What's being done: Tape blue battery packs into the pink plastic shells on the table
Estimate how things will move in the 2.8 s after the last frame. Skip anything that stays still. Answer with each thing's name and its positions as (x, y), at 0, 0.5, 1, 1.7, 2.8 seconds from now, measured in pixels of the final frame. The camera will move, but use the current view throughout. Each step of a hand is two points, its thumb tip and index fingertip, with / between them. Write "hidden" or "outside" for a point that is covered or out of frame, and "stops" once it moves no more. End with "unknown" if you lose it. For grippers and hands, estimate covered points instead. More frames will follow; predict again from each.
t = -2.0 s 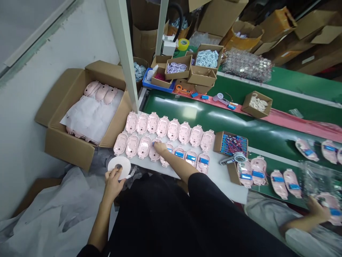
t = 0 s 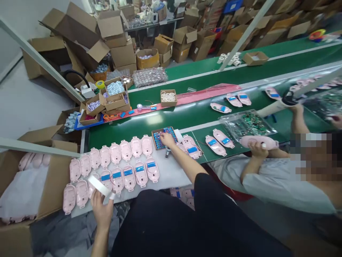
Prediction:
white tape roll: (102, 188) (66, 228) (97, 188) (116, 183) (104, 194)
blue battery pack: hidden hidden (159, 139) (128, 171) (147, 142)
left hand: (112, 191)/(104, 187) (89, 221)/(74, 221) (104, 197)/(102, 188) (109, 195)/(119, 184) (100, 209)/(108, 195)
right hand: (159, 137)/(158, 137) (156, 134)/(157, 135) (160, 136)/(156, 135) (124, 168)/(122, 168) (146, 145)/(145, 141)

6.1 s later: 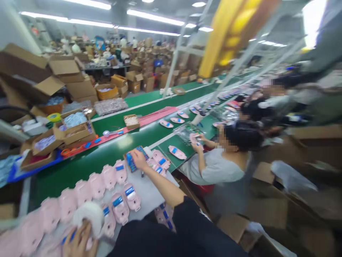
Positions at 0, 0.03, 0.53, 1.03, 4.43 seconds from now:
white tape roll: (91, 219) (91, 219) (100, 220) (98, 220) (92, 224)
blue battery pack: hidden hidden (114, 197) (112, 196) (108, 178)
right hand: (132, 155)/(127, 158) (131, 157)/(127, 160) (112, 191)/(110, 194) (109, 205)/(111, 196) (122, 176)/(123, 178)

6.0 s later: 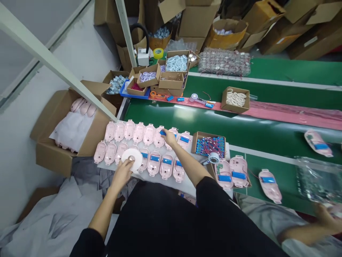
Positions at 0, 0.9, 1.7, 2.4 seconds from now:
white tape roll: (131, 159) (133, 151) (144, 152) (148, 163)
left hand: (130, 170)/(135, 162) (126, 161)/(133, 150) (146, 163)/(147, 156) (147, 175)/(150, 167)

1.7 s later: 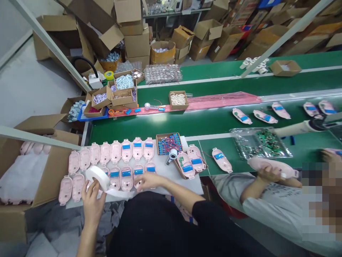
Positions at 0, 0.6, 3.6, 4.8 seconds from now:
white tape roll: (98, 178) (105, 188) (124, 184) hidden
left hand: (102, 188)/(101, 181) (106, 201)/(107, 191) (123, 197)/(125, 188) unknown
right hand: (138, 182)/(136, 182) (174, 137)/(175, 138) (155, 200)/(156, 201) (176, 134)/(175, 132)

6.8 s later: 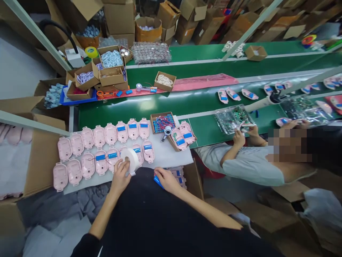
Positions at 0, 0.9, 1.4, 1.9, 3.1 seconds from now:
white tape roll: (129, 160) (138, 168) (141, 170) (142, 169) (77, 184)
blue battery pack: (158, 181) (153, 163) (151, 162) (150, 132) (108, 134)
left hand: (127, 171)/(130, 163) (129, 176)/(140, 169) (138, 178)/(143, 172) (139, 179)/(144, 172) (80, 192)/(79, 185)
right hand: (154, 172)/(153, 176) (150, 167)/(146, 155) (150, 168)/(149, 162) (151, 131)/(153, 131) (113, 137)/(109, 135)

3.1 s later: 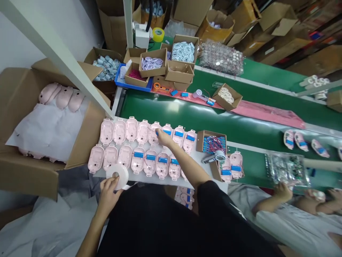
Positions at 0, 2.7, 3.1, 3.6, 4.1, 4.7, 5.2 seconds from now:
white tape roll: (117, 176) (162, 188) (170, 167) (190, 170) (183, 180) (151, 176) (139, 170)
blue battery pack: hidden (211, 131) (236, 137) (242, 188) (203, 176) (167, 169) (153, 163)
left hand: (120, 186)/(120, 178) (170, 200)/(164, 190) (171, 178)/(173, 167) (177, 180)/(195, 176) (171, 187)/(186, 181) (141, 184)/(157, 178) (131, 180)/(145, 175)
right hand: (159, 137)/(155, 133) (213, 134)/(212, 130) (241, 141)/(244, 131) (243, 180)/(236, 166) (206, 184)/(199, 165) (165, 177)/(161, 162) (150, 172)/(152, 160)

